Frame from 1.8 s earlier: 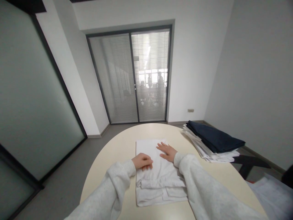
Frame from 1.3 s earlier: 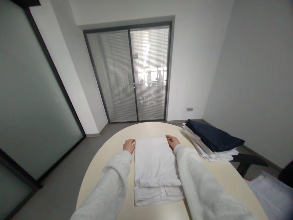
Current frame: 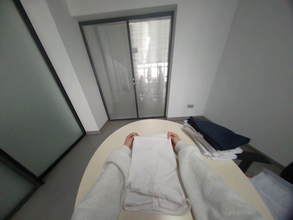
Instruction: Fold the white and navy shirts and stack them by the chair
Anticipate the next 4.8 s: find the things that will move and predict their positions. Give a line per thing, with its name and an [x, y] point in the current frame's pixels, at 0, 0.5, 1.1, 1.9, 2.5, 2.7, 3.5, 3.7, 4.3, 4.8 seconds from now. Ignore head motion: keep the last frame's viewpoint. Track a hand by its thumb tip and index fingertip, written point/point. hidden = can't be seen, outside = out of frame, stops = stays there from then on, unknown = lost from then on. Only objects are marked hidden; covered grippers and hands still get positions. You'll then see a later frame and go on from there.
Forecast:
white shirt: [154, 169] [154, 169] [153, 158] [154, 144] [156, 145] [156, 148] [156, 148] [156, 148] [156, 151] [153, 155]
left hand: [137, 139]/[136, 138] [136, 138]/[138, 137] [140, 141]/[136, 130] [141, 144]/[140, 138] [146, 150]/[148, 148] [147, 156]/[150, 153] [163, 158]/[167, 154] [165, 162]/[170, 157] [169, 174]/[174, 164] [165, 183]/[168, 175]
right hand: [167, 139]/[169, 139] [167, 138]/[166, 139] [166, 137]/[167, 129] [167, 140]/[166, 132] [164, 140]/[166, 134] [164, 141]/[167, 135] [168, 138]/[168, 136] [168, 139]/[168, 135] [170, 138]/[169, 133] [153, 152]/[150, 144]

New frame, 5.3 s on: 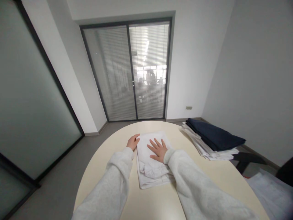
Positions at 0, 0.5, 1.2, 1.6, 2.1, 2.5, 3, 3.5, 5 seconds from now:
white shirt: [152, 159] [152, 160] [152, 160] [151, 160] [151, 161] [151, 159] [151, 144] [148, 141] [148, 148]
left hand: [138, 139]/[139, 135] [136, 142]/[137, 135] [139, 145]/[144, 138] [145, 144]/[141, 140] [145, 145]/[140, 140] [146, 151]/[141, 141] [147, 150]/[144, 141] [149, 155]/[151, 145] [144, 169]/[143, 160]
right hand: [150, 157]/[148, 145] [149, 158]/[146, 147] [152, 149]/[152, 140] [153, 150]/[153, 140] [154, 149]/[155, 141] [155, 147]/[156, 138] [160, 147]/[161, 140] [162, 149]/[158, 146] [152, 159]/[150, 148]

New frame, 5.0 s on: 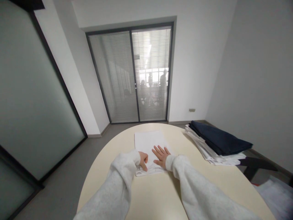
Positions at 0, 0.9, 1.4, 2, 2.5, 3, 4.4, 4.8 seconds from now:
white shirt: [150, 151] [151, 155] [150, 155] [156, 156] [154, 154] [155, 151] [154, 155] [154, 155]
left hand: [147, 173]/[146, 164] [143, 141]/[143, 141] [142, 146]/[137, 140] [142, 147]/[141, 141] [140, 144]/[138, 137] [141, 145]/[139, 139] [137, 146]/[136, 144] [136, 146]/[138, 147]
right hand: [155, 163]/[152, 151] [157, 148]/[156, 141] [158, 149]/[160, 141] [167, 143]/[168, 139] [167, 146]/[165, 138] [169, 144]/[168, 136] [169, 146]/[166, 144] [166, 143]/[163, 142]

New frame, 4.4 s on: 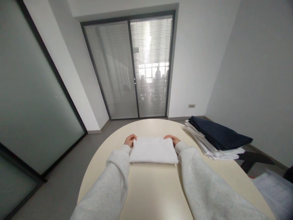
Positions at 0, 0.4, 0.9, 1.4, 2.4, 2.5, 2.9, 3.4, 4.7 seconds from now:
white shirt: [153, 150] [153, 150] [153, 152] [155, 150] [152, 150] [152, 150] [155, 149] [159, 148] [219, 126]
left hand: [136, 141]/[135, 140] [135, 141]/[137, 143] [154, 148]/[156, 143] [150, 146]/[146, 138] [145, 145]/[144, 138] [145, 145]/[144, 138] [153, 148]/[151, 138] [154, 150]/[153, 141] [148, 147]/[147, 140]
right hand: [168, 141]/[165, 139] [165, 138]/[162, 137] [155, 147]/[154, 139] [159, 143]/[161, 136] [156, 144]/[158, 136] [157, 144]/[159, 136] [157, 143]/[161, 135] [165, 140]/[168, 135] [231, 127]/[261, 131]

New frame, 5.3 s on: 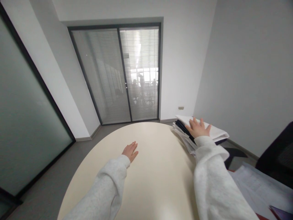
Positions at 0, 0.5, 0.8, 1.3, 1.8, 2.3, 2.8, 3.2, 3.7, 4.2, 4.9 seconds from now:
white shirt: [205, 128] [202, 128] [203, 127] [201, 129] [201, 129] [201, 129] [201, 129] [201, 129] [201, 129] [201, 126] [195, 122]
right hand: [188, 126]/[191, 120] [184, 132]/[187, 124] [184, 130]/[190, 122] [178, 126]/[183, 118] [144, 154]/[145, 140] [145, 153]/[145, 144] unknown

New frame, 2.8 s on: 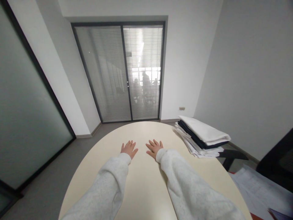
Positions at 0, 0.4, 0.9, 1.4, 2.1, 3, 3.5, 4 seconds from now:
white shirt: [204, 130] [204, 130] [204, 130] [204, 128] [198, 123] [134, 134] [116, 156] [121, 181]

